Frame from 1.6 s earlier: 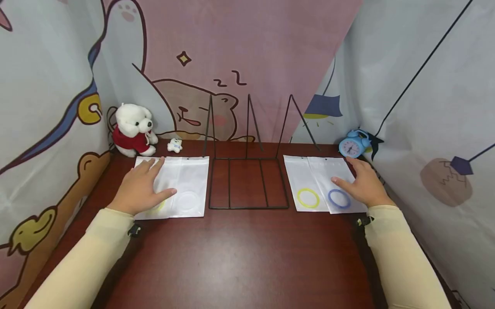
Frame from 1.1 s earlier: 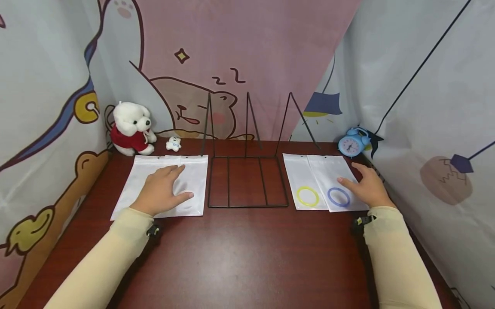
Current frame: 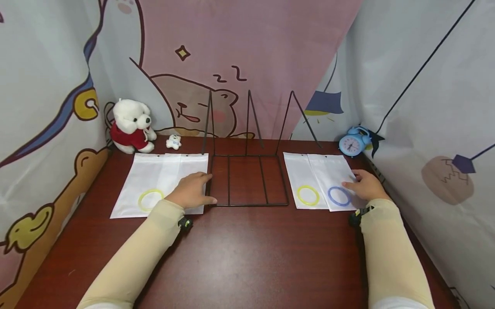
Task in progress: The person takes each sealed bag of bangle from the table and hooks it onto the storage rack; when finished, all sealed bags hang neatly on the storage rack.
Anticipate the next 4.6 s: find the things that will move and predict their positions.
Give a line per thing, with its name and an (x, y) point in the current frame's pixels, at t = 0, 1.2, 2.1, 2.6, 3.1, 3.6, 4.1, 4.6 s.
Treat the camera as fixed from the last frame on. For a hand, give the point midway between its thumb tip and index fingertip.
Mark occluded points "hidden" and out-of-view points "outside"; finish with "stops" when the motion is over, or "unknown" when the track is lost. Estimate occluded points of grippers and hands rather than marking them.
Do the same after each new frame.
white sealed bag with blue bangle: (336, 181) (336, 180) (340, 176) (341, 172) (338, 170) (337, 165) (335, 164) (330, 168)
right hand: (354, 179) (357, 178) (363, 167) (366, 160) (363, 156) (362, 152) (359, 150) (355, 153)

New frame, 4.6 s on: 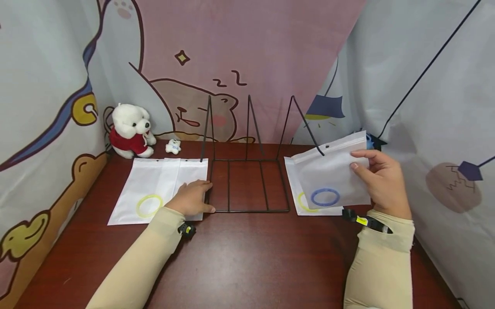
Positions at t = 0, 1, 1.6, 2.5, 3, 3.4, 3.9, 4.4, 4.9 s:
white sealed bag with blue bangle: (332, 173) (330, 178) (326, 177) (316, 174) (308, 178) (309, 176) (306, 166) (302, 163) (299, 161)
right hand: (357, 158) (354, 163) (351, 162) (341, 163) (330, 178) (328, 177) (325, 167) (318, 170) (314, 181)

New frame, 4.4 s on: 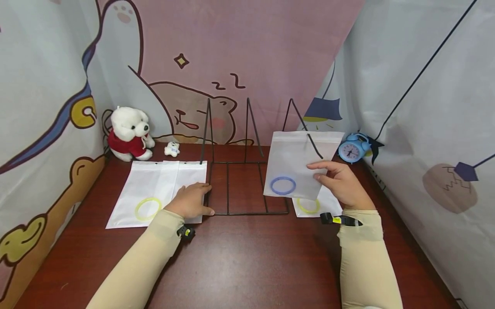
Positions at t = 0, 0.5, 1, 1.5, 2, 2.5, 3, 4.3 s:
white sealed bag with blue bangle: (301, 165) (298, 162) (301, 163) (301, 164) (298, 162) (299, 152) (299, 140) (287, 132)
right hand: (317, 171) (313, 182) (315, 180) (315, 178) (316, 175) (318, 169) (322, 164) (318, 164)

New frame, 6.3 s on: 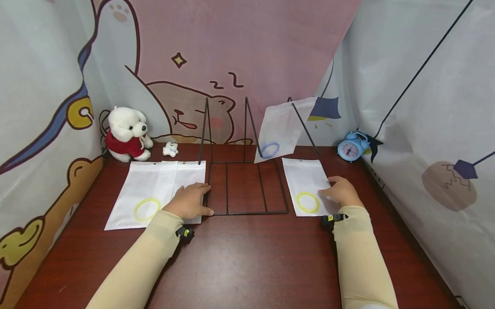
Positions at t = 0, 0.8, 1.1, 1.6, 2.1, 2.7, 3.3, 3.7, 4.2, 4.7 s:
white sealed bag with yellow bangle: (309, 186) (307, 187) (309, 186) (316, 185) (323, 181) (329, 173) (332, 169) (324, 165) (311, 164) (293, 171)
right hand: (331, 187) (333, 185) (333, 182) (337, 176) (347, 174) (353, 166) (354, 163) (347, 157) (335, 153) (316, 158)

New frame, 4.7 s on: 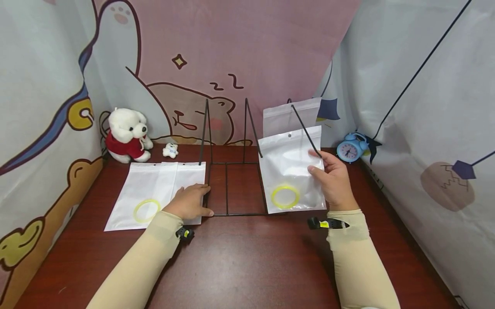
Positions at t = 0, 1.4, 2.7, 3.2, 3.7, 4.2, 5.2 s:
white sealed bag with yellow bangle: (293, 171) (274, 183) (261, 181) (261, 175) (261, 166) (259, 170) (260, 164)
right hand: (315, 158) (298, 172) (284, 192) (284, 185) (284, 176) (279, 189) (280, 185)

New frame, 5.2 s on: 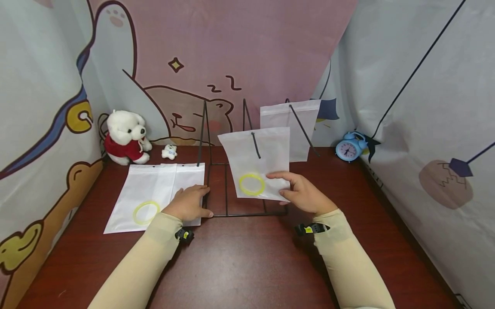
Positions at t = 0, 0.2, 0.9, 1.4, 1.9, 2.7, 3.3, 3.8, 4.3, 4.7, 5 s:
white sealed bag with yellow bangle: (258, 164) (257, 160) (257, 145) (259, 141) (258, 138) (248, 133) stops
right hand: (278, 185) (279, 182) (285, 171) (288, 168) (283, 170) (288, 187) (290, 196) stops

